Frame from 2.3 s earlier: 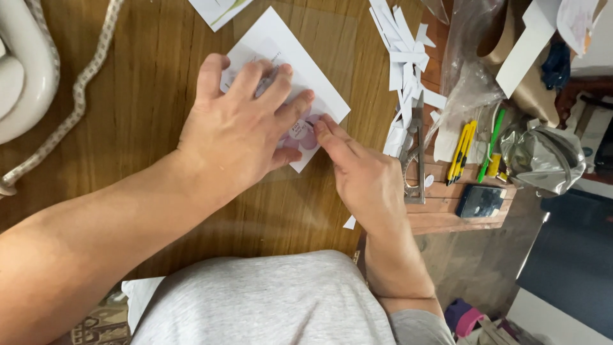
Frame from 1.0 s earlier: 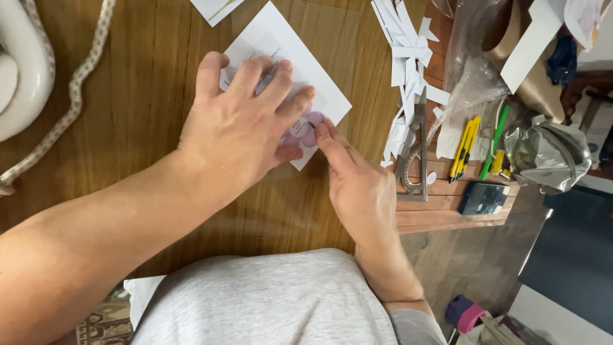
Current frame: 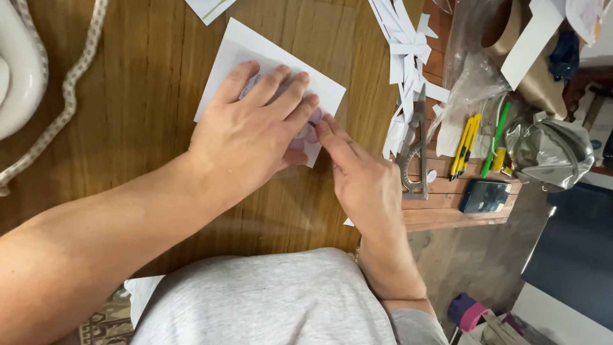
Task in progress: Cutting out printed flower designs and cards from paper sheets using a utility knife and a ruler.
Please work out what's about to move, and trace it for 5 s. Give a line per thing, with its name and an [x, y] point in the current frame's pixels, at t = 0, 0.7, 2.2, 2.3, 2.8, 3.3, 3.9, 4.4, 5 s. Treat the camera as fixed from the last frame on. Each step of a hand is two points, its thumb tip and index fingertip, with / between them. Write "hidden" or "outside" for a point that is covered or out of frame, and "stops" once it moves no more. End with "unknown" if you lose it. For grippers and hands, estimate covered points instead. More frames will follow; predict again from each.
white card with purple flower print: [271, 93] [269, 107] [263, 117] [263, 119] [262, 125] [261, 125] [261, 128] [278, 145] [282, 149]
yellow utility knife: [314, 126] [315, 128] [317, 131] [318, 131] [319, 134] [318, 133] [320, 136] stops
left hand: [302, 152]/[309, 96] [304, 145]/[303, 96] [309, 139]/[307, 94] [314, 128]/[300, 98] [293, 118]/[288, 119] [315, 127]/[307, 105] [319, 128]/[298, 107] [306, 146]/[294, 115] [315, 144]/[316, 113]
right hand: [345, 157]/[320, 125] [346, 155]/[321, 130] [344, 160]/[321, 133] [345, 164]/[323, 133] [348, 159]/[324, 133] [349, 165]/[322, 134] [347, 167]/[324, 137] stops

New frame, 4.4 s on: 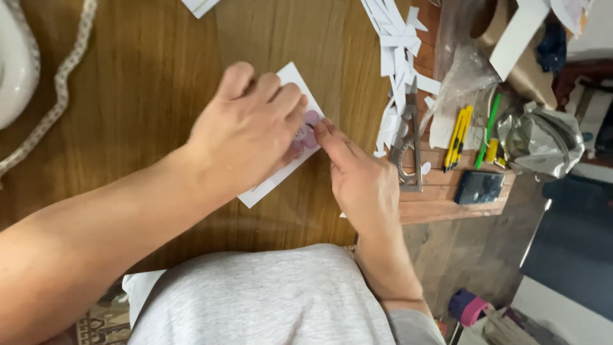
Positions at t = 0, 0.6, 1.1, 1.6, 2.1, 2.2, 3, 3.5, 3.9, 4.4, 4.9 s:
white card with purple flower print: [271, 134] [275, 138] [277, 141] [281, 146] [283, 156] [284, 157] [291, 163] [293, 162] [295, 164] stops
left hand: [299, 136]/[286, 104] [308, 133]/[308, 102] [311, 130]/[304, 104] [291, 113]/[294, 107] [309, 144]/[308, 107] [307, 145]/[312, 104] [287, 116]/[289, 115] [287, 115]/[287, 122] [286, 122]/[296, 115] [296, 117]/[314, 113] [290, 122]/[314, 113]
right hand: [345, 156]/[320, 126] [340, 148]/[318, 130] [339, 153]/[319, 132] [346, 163]/[322, 129] [346, 163]/[322, 130] [347, 164]/[321, 130] [340, 157]/[320, 134] [342, 162]/[321, 138] [341, 163]/[321, 140] [343, 167]/[321, 137] [345, 169]/[323, 139]

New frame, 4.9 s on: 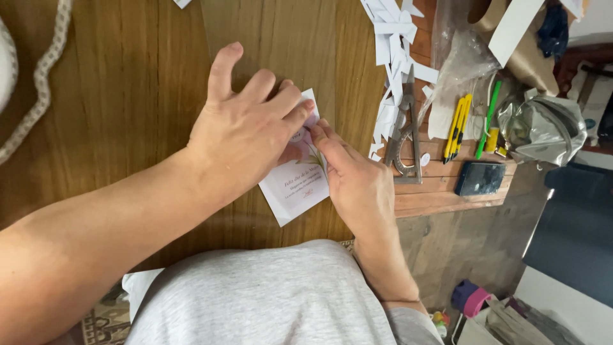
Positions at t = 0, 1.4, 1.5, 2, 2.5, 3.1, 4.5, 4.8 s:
white card with purple flower print: [291, 158] [298, 152] [299, 154] [302, 154] [303, 155] [302, 157] [307, 151] [307, 151]
left hand: [281, 114]/[305, 104] [307, 159]/[309, 101] [296, 154]/[308, 111] [300, 145]/[296, 111] [283, 125]/[295, 109] [291, 138]/[296, 108] [297, 156]/[302, 109] [294, 150]/[298, 111]

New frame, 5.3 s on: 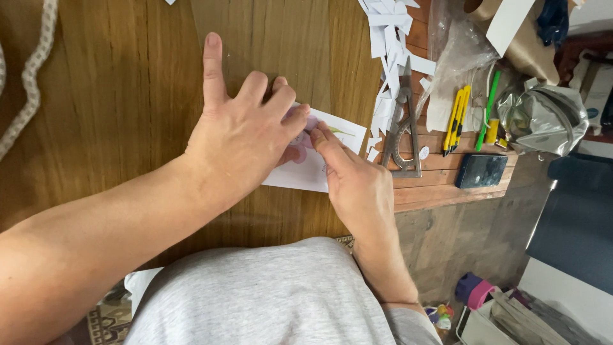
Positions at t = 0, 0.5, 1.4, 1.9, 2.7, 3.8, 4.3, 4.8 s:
white card with purple flower print: [306, 148] [305, 148] [307, 145] [306, 144] [310, 140] [313, 128] [314, 125] [314, 123]
left hand: [295, 151]/[295, 107] [296, 151]/[294, 108] [292, 125]/[291, 107] [290, 120]/[289, 109] [287, 140]/[303, 105] [296, 142]/[295, 111] [302, 146]/[299, 103] [302, 144]/[295, 102]

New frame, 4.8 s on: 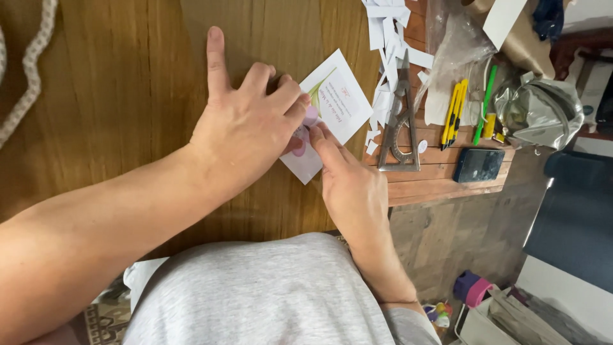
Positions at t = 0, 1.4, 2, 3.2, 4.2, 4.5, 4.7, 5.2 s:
white card with purple flower print: [315, 117] [311, 98] [313, 96] [312, 95] [317, 99] stops
yellow utility knife: [310, 130] [310, 126] [313, 128] [312, 132] [315, 116] [315, 121] [318, 117] [435, 102]
small round paper flower center: hidden hidden hidden hidden [300, 129] [300, 129] [300, 128] [407, 99]
left hand: [303, 138]/[297, 96] [301, 146]/[295, 108] [297, 138]/[295, 100] [304, 138]/[297, 103] [293, 158]/[286, 78] [290, 161]/[292, 74] [289, 159]/[296, 71] [288, 162]/[301, 92]
right hand: [331, 156]/[314, 132] [341, 157]/[313, 123] [340, 159]/[316, 128] [331, 160]/[317, 137] [299, 145]/[309, 114] [303, 147]/[306, 119] [301, 145]/[310, 121] [408, 109]/[436, 85]

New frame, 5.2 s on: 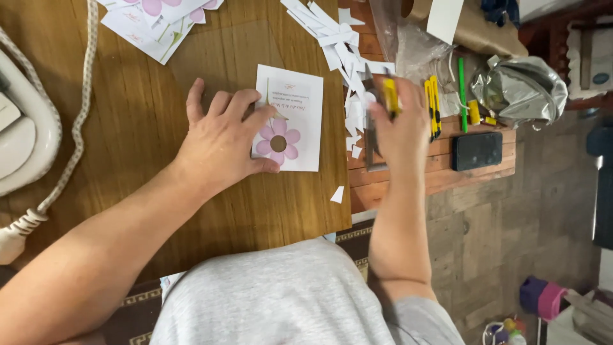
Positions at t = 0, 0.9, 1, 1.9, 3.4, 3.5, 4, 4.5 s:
white card with purple flower print: [286, 118] [259, 87] [257, 86] [255, 85] [254, 85] [250, 82] [226, 82] [223, 93]
yellow utility knife: [391, 96] [343, 112] [331, 116] [272, 129] [299, 147] [304, 140] [283, 133] [276, 130]
clear glass cutting sheet: [244, 109] [244, 109] [244, 109] [244, 109] [244, 109] [234, 93] stops
left hand: [275, 173]/[270, 113] [253, 158]/[258, 105] [249, 176]/[257, 134] [243, 187]/[255, 140] [245, 184]/[255, 139] [247, 191]/[258, 138] [252, 179]/[245, 131] [266, 191]/[257, 133]
right hand: [369, 107]/[388, 82] [348, 128]/[344, 98] [340, 130]/[332, 102] [292, 147]/[273, 126] [324, 168]/[299, 147] [327, 159]/[307, 138] [297, 151]/[285, 127] [294, 151]/[280, 128]

